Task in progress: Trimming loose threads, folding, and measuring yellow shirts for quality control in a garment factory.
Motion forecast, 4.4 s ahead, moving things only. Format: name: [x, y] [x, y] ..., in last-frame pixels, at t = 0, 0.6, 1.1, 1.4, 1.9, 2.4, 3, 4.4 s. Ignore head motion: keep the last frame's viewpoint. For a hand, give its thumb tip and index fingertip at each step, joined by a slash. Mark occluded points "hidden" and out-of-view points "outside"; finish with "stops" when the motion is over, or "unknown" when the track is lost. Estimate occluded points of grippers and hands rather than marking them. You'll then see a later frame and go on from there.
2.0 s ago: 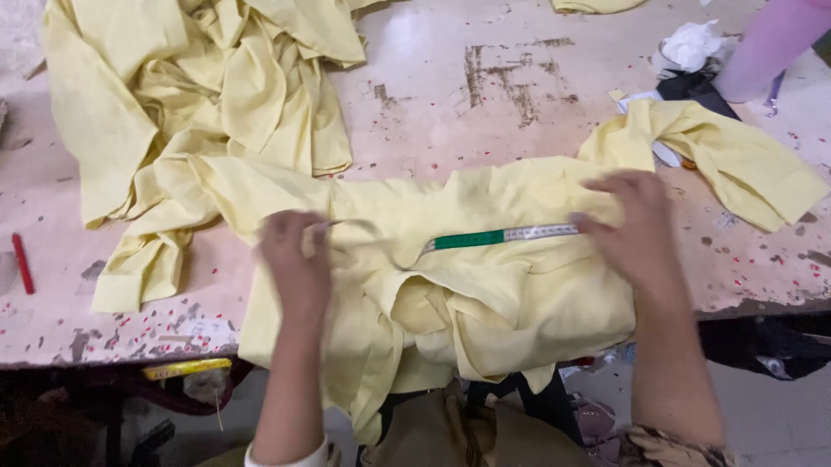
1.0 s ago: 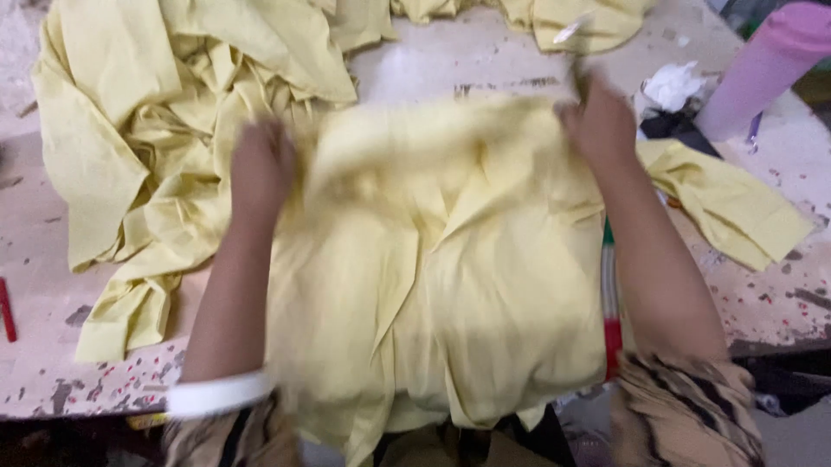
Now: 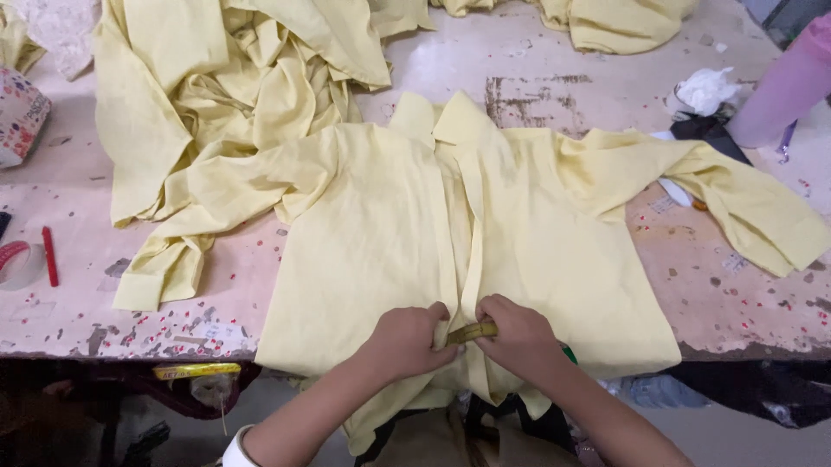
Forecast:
yellow collared shirt: [465, 253] [464, 248] [452, 241] [447, 232] [441, 245] [441, 245] [438, 239] [447, 240]
multicolored measuring tape: [475, 332] [557, 361] [610, 349] [649, 339] [607, 315] [447, 168] [456, 133] [441, 147]
left hand: [458, 341]/[444, 315] [472, 170]/[450, 151] [449, 183]/[455, 156] [489, 271]/[483, 233] [487, 344]/[479, 288] [492, 357]/[487, 296] [466, 351]/[467, 303] [445, 358]/[457, 324]
right hand: [483, 338]/[486, 335] [469, 354]/[467, 331] [583, 283]/[552, 272] [607, 236]/[619, 235] [567, 191]/[547, 195] [457, 158]/[452, 155] [454, 142]/[455, 150] [449, 150]/[453, 148]

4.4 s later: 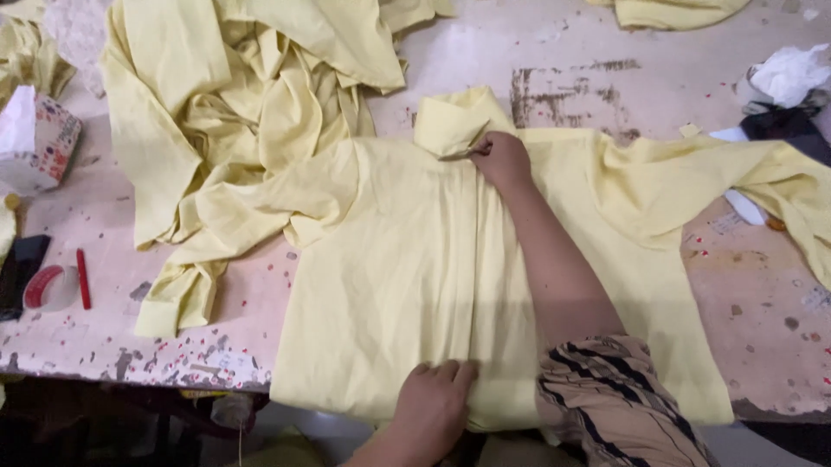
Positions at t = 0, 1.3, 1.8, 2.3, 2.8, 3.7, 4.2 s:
yellow collared shirt: [467, 259] [471, 264] [473, 266] [462, 234] [468, 235] [464, 292] [467, 270]
multicolored measuring tape: [461, 154] [458, 148] [612, 373] [413, 261] [413, 263] [522, 351] [417, 330]
left hand: [461, 405]/[474, 367] [498, 412]/[484, 342] [511, 425]/[480, 342] [305, 246]/[299, 256] [306, 267]/[296, 264] [291, 263]/[290, 251] [285, 268]/[287, 253]
right hand: [470, 158]/[474, 155] [471, 150]/[473, 150] [459, 154]/[459, 171] [424, 271]/[440, 268] [423, 271]/[439, 270] [407, 253]/[413, 248] [319, 267]/[321, 258]

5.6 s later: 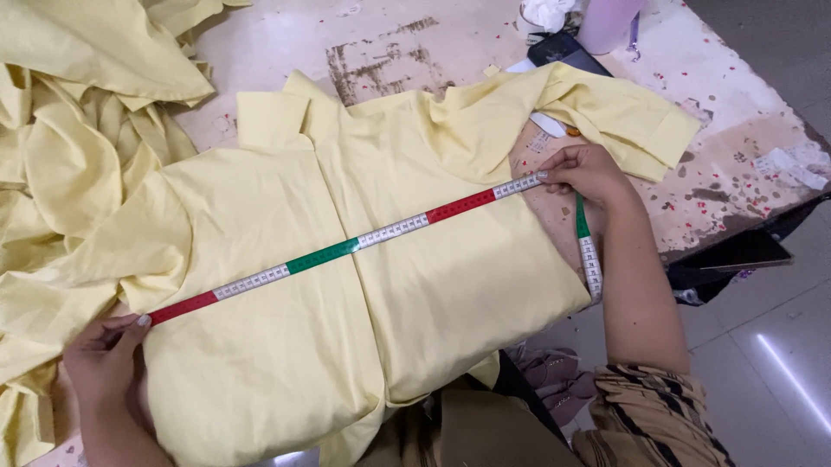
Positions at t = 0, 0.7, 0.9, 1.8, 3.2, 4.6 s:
multicolored measuring tape: [357, 244] [355, 243] [341, 244] [378, 271] [421, 201] [420, 209]
left hand: [147, 321]/[138, 318] [144, 318]/[136, 316] [126, 322]/[120, 320] [343, 275]/[329, 249] [333, 271]/[330, 260] [366, 341]/[342, 343]
right hand: [544, 180]/[542, 173] [545, 177]/[547, 170] [547, 185]/[549, 180] [376, 164]/[363, 162] [358, 238]/[337, 227] [328, 230]/[338, 230]

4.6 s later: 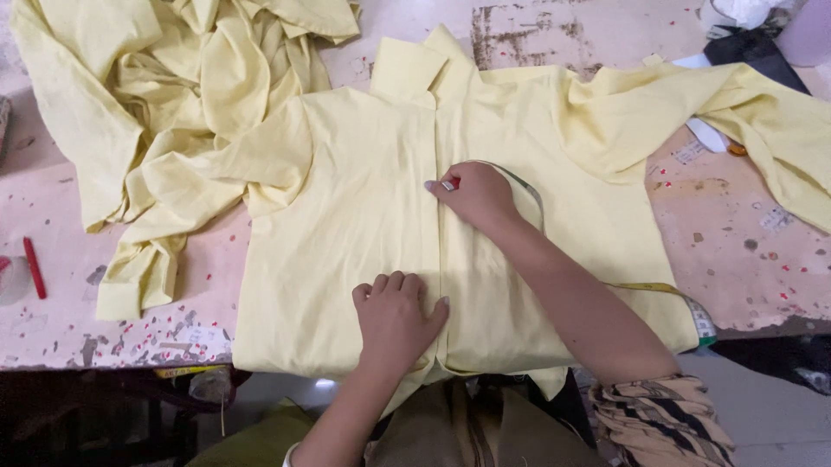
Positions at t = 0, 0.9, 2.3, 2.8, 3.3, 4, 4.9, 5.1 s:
multicolored measuring tape: [532, 192] [529, 194] [607, 301] [613, 306] [602, 322] [566, 280] [581, 261] [605, 298]
left hand: [442, 304]/[418, 298] [447, 264]/[438, 243] [455, 244]/[440, 197] [457, 243]/[443, 196] [456, 245]/[440, 198] [265, 217]/[243, 212] [251, 230]/[246, 220] [249, 230]/[248, 219]
right hand: [436, 189]/[443, 192] [439, 198]/[447, 192] [648, 190]/[661, 186] [639, 201]/[667, 178] [636, 196]/[640, 172] [416, 224]/[421, 213] [414, 210]/[427, 198] [361, 201]/[377, 199]

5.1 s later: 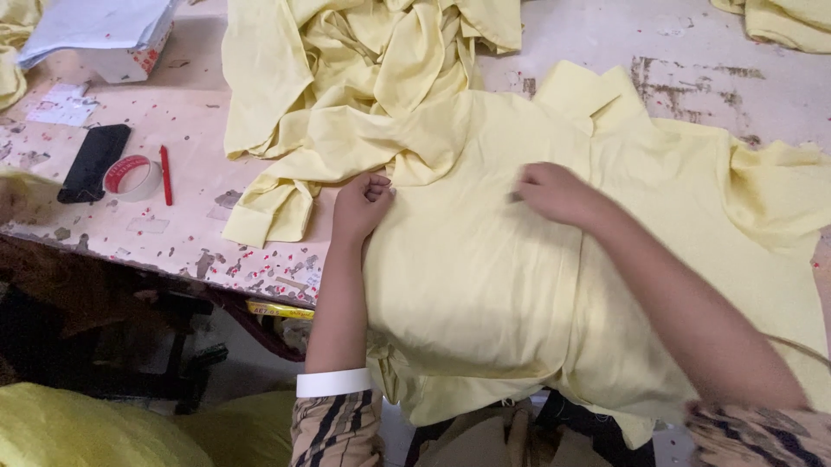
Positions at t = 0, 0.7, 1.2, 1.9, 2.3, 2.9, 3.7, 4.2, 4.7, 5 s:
yellow collared shirt: [565, 240] [565, 232] [569, 237] [579, 244] [579, 244] [579, 244] [555, 217] [580, 235] [577, 267] [576, 271]
multicolored measuring tape: [786, 344] [594, 285] [613, 309] [588, 229] [593, 227] [603, 224] [654, 231] [691, 263] [806, 382] [808, 370]
left hand: [387, 193]/[387, 183] [385, 197]/[385, 190] [385, 198]/[385, 190] [389, 187]/[383, 182] [389, 186]/[385, 182] [401, 174]/[393, 168] [453, 104]/[457, 78] [416, 129]/[420, 126] [395, 244]/[401, 236] [452, 232]/[429, 235]
right hand: [520, 192]/[529, 196] [408, 182]/[418, 180] [410, 204]/[408, 200] [830, 269]/[825, 254] outside outside [711, 129]/[715, 110] [811, 171]/[814, 147] outside [766, 284]/[770, 289]

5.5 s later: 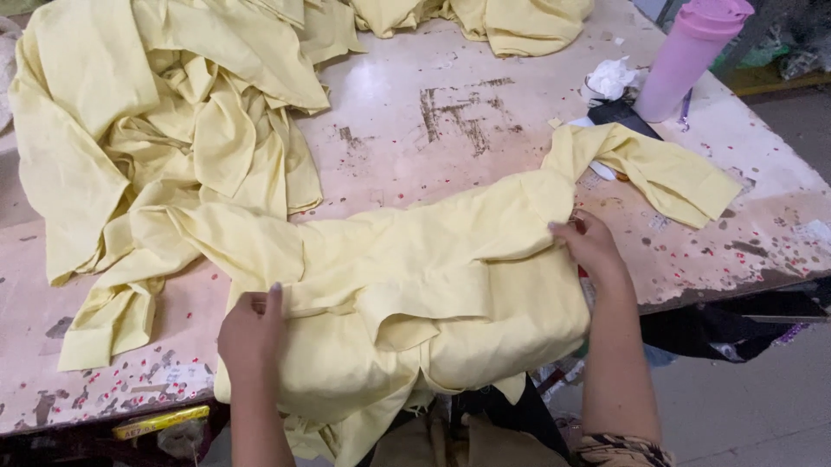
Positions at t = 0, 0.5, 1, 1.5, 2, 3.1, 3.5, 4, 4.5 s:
yellow collared shirt: [415, 272] [421, 270] [424, 292] [417, 293] [428, 277] [432, 272] [422, 279] stops
multicolored measuring tape: [583, 272] [584, 229] [470, 336] [423, 355] [431, 363] [422, 359] [428, 364] [457, 253] [457, 253]
left hand: [277, 286]/[265, 298] [287, 297]/[274, 294] [277, 304]/[284, 294] [272, 303]/[284, 285] [285, 277]/[280, 280] [297, 288]/[292, 276] [308, 288]/[294, 278] stops
right hand: [545, 217]/[550, 222] [561, 228]/[584, 215] [359, 274]/[364, 259] [302, 287]/[303, 279] [317, 277]/[314, 276] [318, 284]/[316, 274] [321, 285]/[324, 270] [537, 239]/[534, 233] [576, 229]/[581, 226]

